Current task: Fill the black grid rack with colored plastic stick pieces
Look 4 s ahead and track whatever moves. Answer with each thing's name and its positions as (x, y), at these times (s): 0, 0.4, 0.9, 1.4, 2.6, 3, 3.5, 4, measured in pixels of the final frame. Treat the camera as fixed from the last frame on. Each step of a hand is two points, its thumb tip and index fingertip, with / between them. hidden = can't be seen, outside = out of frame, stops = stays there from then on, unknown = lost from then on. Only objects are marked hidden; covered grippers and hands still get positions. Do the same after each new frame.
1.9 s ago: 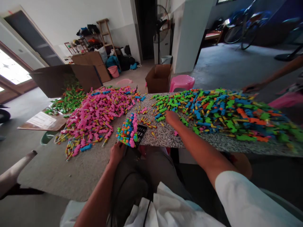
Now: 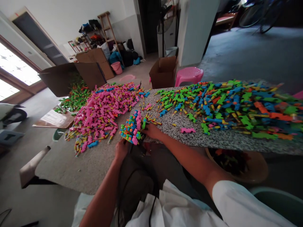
blue plastic stick piece: (163, 113) (163, 113) (163, 113) (163, 113) (159, 110) (150, 119) (151, 128) hidden
right hand: (141, 131)/(143, 133) (141, 132)/(142, 133) (142, 133)/(141, 133) (142, 133)/(139, 131) (164, 114)/(164, 112) (149, 127)/(151, 127) (145, 132)/(146, 135) (144, 133)/(144, 132)

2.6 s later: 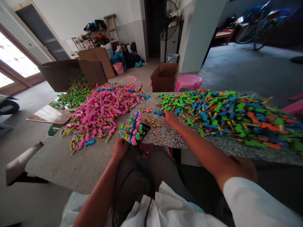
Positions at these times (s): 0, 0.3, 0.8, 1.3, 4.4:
blue plastic stick piece: (159, 113) (150, 121) (150, 129) hidden hidden
right hand: (163, 117)/(163, 115) (149, 128)/(150, 128) (144, 133)/(145, 136) (143, 135)/(142, 133) (164, 120)/(166, 121)

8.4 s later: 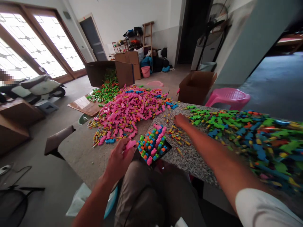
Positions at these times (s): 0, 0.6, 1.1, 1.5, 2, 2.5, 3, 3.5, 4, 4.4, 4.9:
pink plastic stick piece: (131, 144) (147, 163) (153, 189) (154, 195) (156, 197) (174, 153) (173, 133) (192, 129) stops
small yellow stick: hidden (163, 160) (167, 196) (166, 208) (169, 201) (185, 165) (190, 151) (192, 143) (194, 137) stops
blue plastic stick piece: hidden hidden hidden hidden hidden (215, 132) (215, 132) (215, 132) (212, 131) (183, 133) (167, 133)
left hand: (133, 147)/(132, 141) (150, 165)/(150, 151) (165, 183)/(161, 162) (164, 186)/(160, 167) (164, 187)/(161, 175) (136, 167)/(132, 150) (142, 155)/(140, 153) (143, 156)/(143, 154) (143, 155)/(143, 155) (143, 156)/(143, 153) (143, 155)/(143, 151)
right hand: (176, 120)/(176, 119) (169, 152)/(168, 148) (171, 184)/(166, 174) (172, 185)/(167, 179) (173, 183)/(166, 175) (179, 161)/(176, 161) (170, 138)/(169, 138) (190, 135)/(194, 135) (210, 137)/(214, 138) (174, 137)/(174, 141) (165, 138)/(166, 136)

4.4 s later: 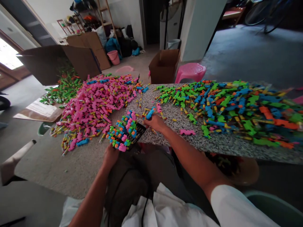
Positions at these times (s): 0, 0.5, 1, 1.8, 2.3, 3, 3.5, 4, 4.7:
pink plastic stick piece: (159, 108) (159, 108) (159, 108) (159, 109) (149, 114) (136, 127) hidden hidden hidden
blue plastic stick piece: (150, 113) (138, 118) (137, 119) hidden hidden hidden hidden hidden hidden
green plastic stick piece: hidden hidden hidden hidden hidden hidden hidden (163, 101) (145, 125)
right hand: (145, 120)/(145, 124) (137, 123)/(139, 121) (137, 124)/(137, 122) (158, 113)/(161, 112) (146, 122)/(147, 125) (137, 132)/(137, 132) (158, 107)/(159, 109) (157, 104)/(158, 108) (141, 133)/(140, 136)

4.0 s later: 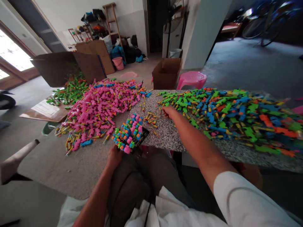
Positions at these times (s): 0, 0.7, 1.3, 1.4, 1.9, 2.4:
green plastic stick piece: (166, 105) (149, 128) (145, 129) (144, 129) (143, 130) (141, 131)
right hand: (160, 109)/(161, 112) (144, 136)/(144, 139) (143, 136)/(145, 137) stops

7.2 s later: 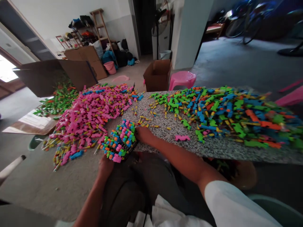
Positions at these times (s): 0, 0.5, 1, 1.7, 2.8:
pink plastic piece without stick: (182, 138) (182, 138) (182, 138) (141, 168) (129, 182)
right hand: (135, 132)/(136, 134) (135, 134)/(137, 135) (186, 130)/(185, 131) (143, 174)/(143, 168) (137, 179)/(136, 173)

